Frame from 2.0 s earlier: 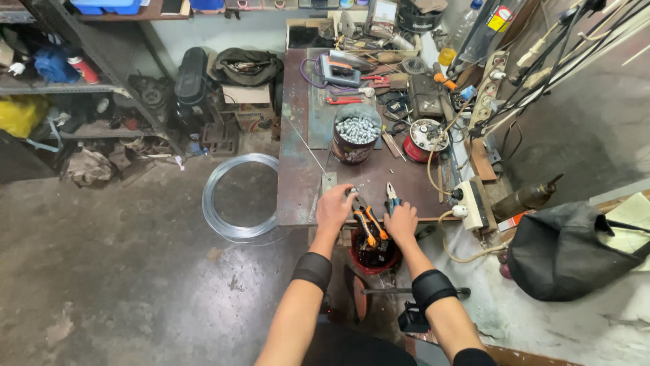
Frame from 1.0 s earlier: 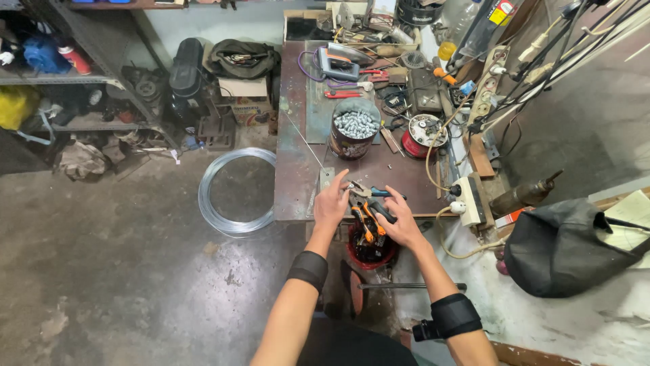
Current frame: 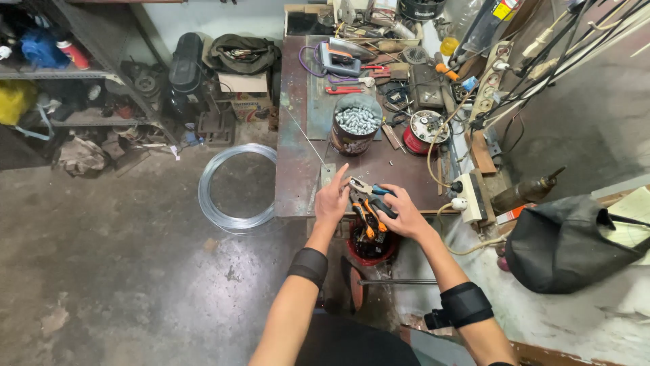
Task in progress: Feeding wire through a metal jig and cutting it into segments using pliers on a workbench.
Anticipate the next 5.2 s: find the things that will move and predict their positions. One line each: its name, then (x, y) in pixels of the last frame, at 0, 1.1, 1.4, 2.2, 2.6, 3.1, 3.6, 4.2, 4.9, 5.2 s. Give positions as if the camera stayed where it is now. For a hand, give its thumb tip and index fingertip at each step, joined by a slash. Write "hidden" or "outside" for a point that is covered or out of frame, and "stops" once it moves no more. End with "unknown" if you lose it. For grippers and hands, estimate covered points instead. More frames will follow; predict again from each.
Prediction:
blue-handled pliers: (373, 193) (371, 193) (369, 192) (366, 199) (380, 194) (370, 188) (369, 189) (368, 190) (390, 192) (386, 196)
left hand: (347, 188)/(345, 163) (349, 188)/(347, 163) (348, 188)/(348, 166) (349, 185)/(346, 168) (349, 187)/(344, 168) (347, 188)/(343, 168) (344, 187)/(343, 171) (345, 188)/(343, 170) (352, 183)/(349, 176) (351, 183)/(349, 174)
right hand: (380, 213)/(389, 208) (387, 211)/(376, 183) (379, 209)/(376, 181) (383, 215)/(377, 196) (373, 208)/(373, 195) (381, 206)/(379, 179) (378, 203)/(376, 177) (375, 206)/(373, 181) (388, 203)/(399, 185) (387, 208)/(394, 192)

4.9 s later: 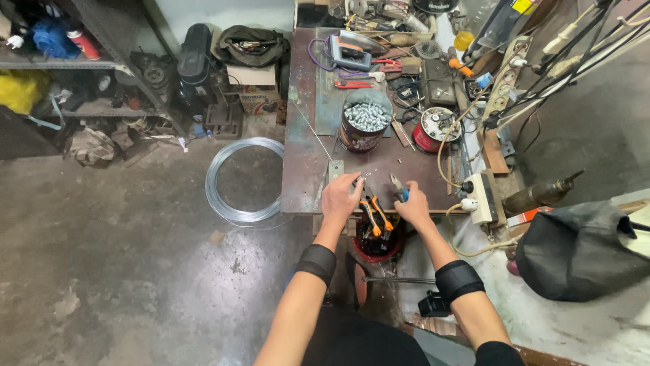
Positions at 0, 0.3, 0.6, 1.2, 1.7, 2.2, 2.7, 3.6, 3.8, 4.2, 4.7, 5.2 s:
orange-handled wire cutters: (373, 210) (373, 210) (373, 210) (373, 210) (373, 210) (373, 210) (373, 210) (373, 210) (371, 209) (366, 201) stops
small coiled wire piece: (361, 179) (361, 179) (361, 179) (360, 181) (363, 179) (366, 175) (380, 123) hidden hidden hidden hidden hidden
left hand: (362, 180)/(358, 174) (361, 180)/(358, 171) (360, 179)/(358, 174) (362, 181)/(357, 176) (364, 181)/(359, 178) (365, 180)/(356, 172) (360, 179)/(354, 172) (352, 176)/(349, 170) (352, 176)/(349, 169) (352, 176)/(349, 171) (352, 177)/(351, 173) (347, 178)/(342, 169)
right hand: (398, 201)/(409, 182) (396, 206)/(404, 190) (389, 204)/(400, 188) (387, 203)/(398, 189) (362, 190)/(362, 174) (368, 178)/(369, 173) (378, 120)/(375, 128) (364, 161)/(366, 148) (360, 190)/(364, 174) (358, 216)/(368, 190) (359, 215)/(367, 188) (362, 227)/(369, 188)

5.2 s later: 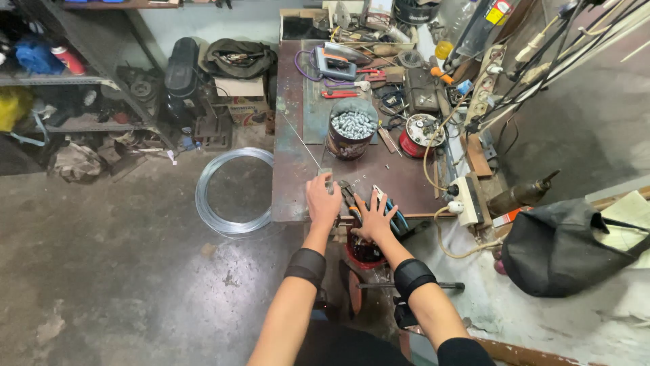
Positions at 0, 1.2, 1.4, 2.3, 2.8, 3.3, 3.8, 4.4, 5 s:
long silver wire strand: (305, 146) (294, 137) (282, 137) (273, 183) (241, 201) (218, 174) (296, 199) (307, 197) (307, 203)
left hand: (335, 183)/(330, 174) (324, 174)/(326, 168) (318, 171)/(318, 166) (266, 189)/(269, 184) (244, 205)/(244, 206) (231, 184)/(224, 167) (297, 211)/(297, 200) (306, 222)/(305, 211) (309, 230)/(309, 221)

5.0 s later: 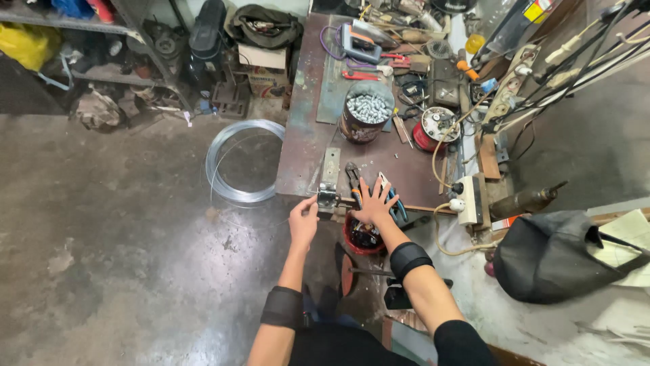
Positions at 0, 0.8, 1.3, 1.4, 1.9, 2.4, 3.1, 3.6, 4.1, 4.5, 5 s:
metal jig crank handle: (346, 202) (347, 199) (343, 199) (342, 198) (344, 189) (344, 188) (344, 187) (343, 187) (346, 186) (346, 198) (342, 212)
right hand: (352, 215)/(363, 178) (343, 199)/(341, 192) (343, 190)/(339, 194) (344, 190)/(341, 189) (343, 192)/(345, 179) (344, 191)/(345, 179) (345, 183)/(352, 175) (343, 182)/(352, 174) (351, 187)/(352, 174) (349, 201)/(349, 192) (341, 226)/(345, 214)

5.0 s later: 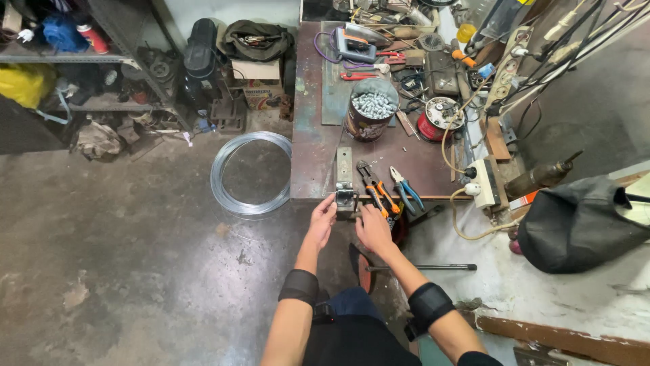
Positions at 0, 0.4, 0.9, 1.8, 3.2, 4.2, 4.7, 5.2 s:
metal jig crank handle: (359, 204) (358, 211) (361, 204) (360, 183) (361, 201) (361, 211) (358, 186) (359, 212)
right hand: (358, 220)/(360, 207) (364, 226)/(363, 219) (369, 212)/(366, 207) (368, 172)/(366, 170) (371, 205)/(371, 203) (371, 219)/(370, 215) (360, 178)/(361, 176) (367, 227)/(368, 221)

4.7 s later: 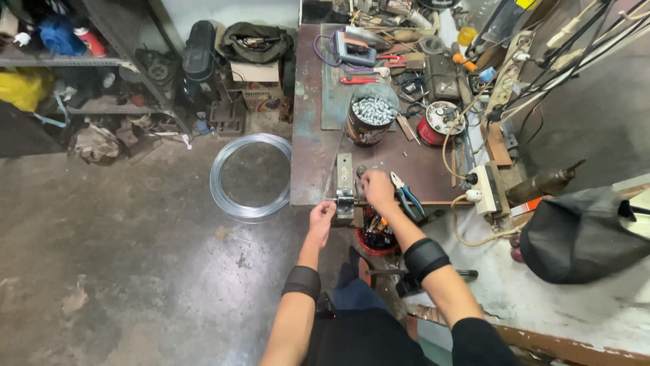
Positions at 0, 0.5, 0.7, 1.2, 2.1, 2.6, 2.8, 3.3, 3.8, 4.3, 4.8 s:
metal jig crank handle: (360, 188) (362, 215) (365, 202) (360, 197) (359, 189) (361, 215) (365, 201) (360, 200) (365, 198) (359, 205) (363, 196)
right hand: (362, 180)/(363, 178) (370, 230)/(370, 224) (373, 200)/(372, 196) (364, 199)/(361, 194) (364, 181)/(364, 180) (371, 231)/(370, 226) (374, 200)/(371, 195) (363, 200)/(362, 198) (373, 193)/(372, 189) (366, 213)/(361, 209) (373, 187)/(370, 182)

